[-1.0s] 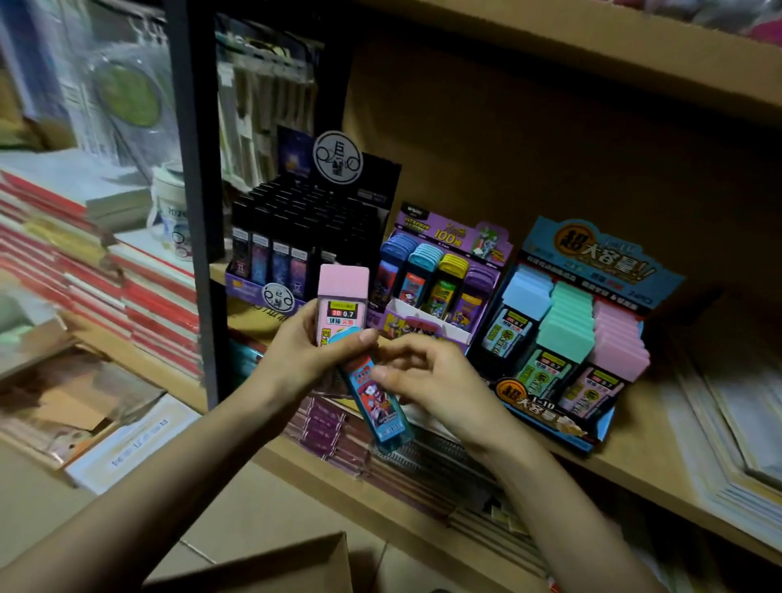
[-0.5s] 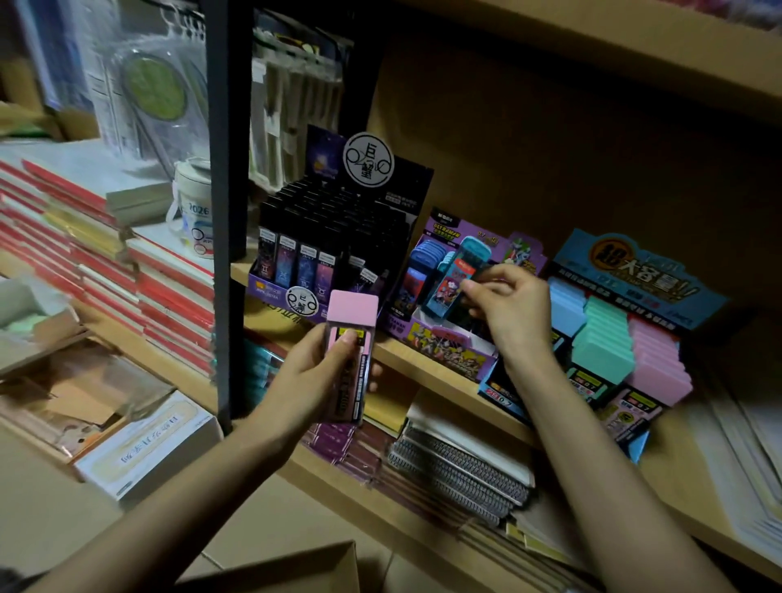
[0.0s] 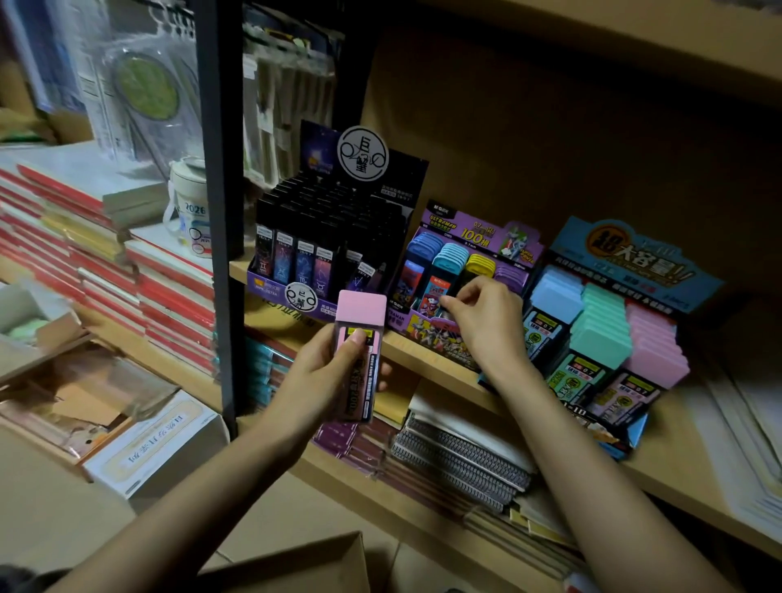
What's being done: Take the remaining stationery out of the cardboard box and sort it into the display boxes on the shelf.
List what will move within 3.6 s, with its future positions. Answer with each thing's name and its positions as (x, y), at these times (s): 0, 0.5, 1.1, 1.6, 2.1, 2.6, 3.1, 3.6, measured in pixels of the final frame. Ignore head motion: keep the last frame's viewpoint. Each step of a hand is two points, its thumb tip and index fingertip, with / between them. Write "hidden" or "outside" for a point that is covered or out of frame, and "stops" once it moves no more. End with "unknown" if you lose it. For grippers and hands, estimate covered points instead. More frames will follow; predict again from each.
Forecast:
pink pencil lead case: (357, 355) (463, 390) (650, 391) (652, 399) (634, 398) stops
left hand: (360, 332)/(378, 329) (477, 375)/(495, 359) (527, 396)/(532, 367) (529, 390)/(529, 368) (506, 367)/(496, 332) (383, 305)/(321, 274) (352, 301)/(289, 279) (388, 313)/(356, 259)
right hand: (444, 292)/(455, 300) (492, 350)/(498, 344) (682, 371)/(694, 355) (684, 381)/(702, 365) (641, 388)/(702, 372) (605, 399)/(627, 383) (596, 401)/(617, 382) (592, 403)/(615, 386)

